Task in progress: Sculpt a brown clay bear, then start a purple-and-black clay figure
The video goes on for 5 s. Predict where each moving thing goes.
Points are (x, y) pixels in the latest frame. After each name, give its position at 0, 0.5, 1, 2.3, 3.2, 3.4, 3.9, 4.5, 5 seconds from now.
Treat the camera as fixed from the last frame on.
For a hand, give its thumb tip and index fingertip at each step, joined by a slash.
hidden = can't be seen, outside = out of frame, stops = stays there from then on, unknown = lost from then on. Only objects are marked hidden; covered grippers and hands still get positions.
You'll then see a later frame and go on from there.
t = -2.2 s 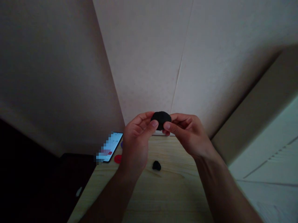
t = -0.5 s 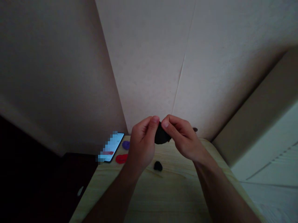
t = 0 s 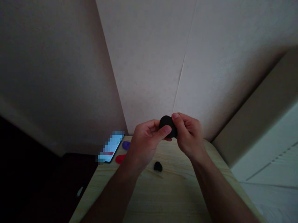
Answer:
large lump of black clay: (168, 126) (164, 121) (164, 116) (160, 117) (166, 120) (167, 121) (170, 120) (166, 126) (165, 132)
left hand: (176, 125)/(173, 129) (168, 119)/(171, 123) (167, 122)/(163, 119) (159, 115)/(163, 116) (162, 120)/(163, 117) (163, 120)/(163, 118) (171, 126)/(166, 125) (160, 127)/(166, 124) (159, 133)/(164, 132)
right hand: (171, 112)/(175, 131) (173, 113)/(174, 126) (166, 122)/(169, 122) (166, 121)/(166, 105) (166, 125)/(164, 120) (169, 123)/(167, 119) (171, 116)/(170, 119) (171, 128)/(165, 125) (168, 131)/(165, 134)

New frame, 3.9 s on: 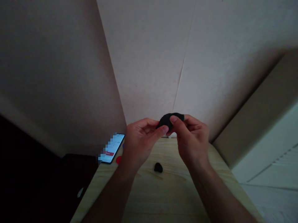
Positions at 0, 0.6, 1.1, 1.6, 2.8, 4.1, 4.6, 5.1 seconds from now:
large lump of black clay: (170, 121) (166, 127) (165, 133) (162, 122) (154, 117) (160, 121) stops
left hand: (170, 128)/(166, 127) (160, 128)/(166, 125) (159, 134)/(164, 134) (161, 122)/(160, 120) (163, 123)/(152, 109) (163, 123)/(166, 122) (159, 120)/(163, 125) (156, 120)/(155, 119)
right hand: (171, 117)/(170, 120) (171, 129)/(165, 126) (168, 132)/(165, 135) (165, 120)/(165, 118) (161, 122)/(158, 121) (161, 125)/(161, 118) (158, 129)/(159, 120) (160, 128)/(160, 135)

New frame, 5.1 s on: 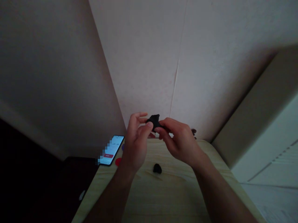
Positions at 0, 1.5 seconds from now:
right hand: (155, 130)/(156, 136) (155, 131)/(150, 127)

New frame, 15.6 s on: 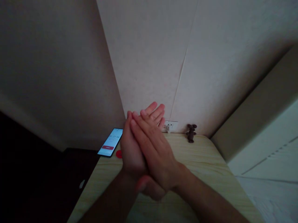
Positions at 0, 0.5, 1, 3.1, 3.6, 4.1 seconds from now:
large lump of black clay: hidden hidden (147, 125) (162, 142) (176, 138) (190, 134)
left hand: (149, 115)/(159, 107) (185, 126)/(197, 128) (149, 114)/(155, 119) (150, 114)/(177, 111) (201, 140)/(213, 147) (194, 138)/(193, 120)
right hand: (131, 191)/(133, 123) (196, 148)/(177, 95) (208, 108)/(191, 91) (151, 154)/(153, 110) (182, 158)/(166, 112) (203, 111)/(193, 99)

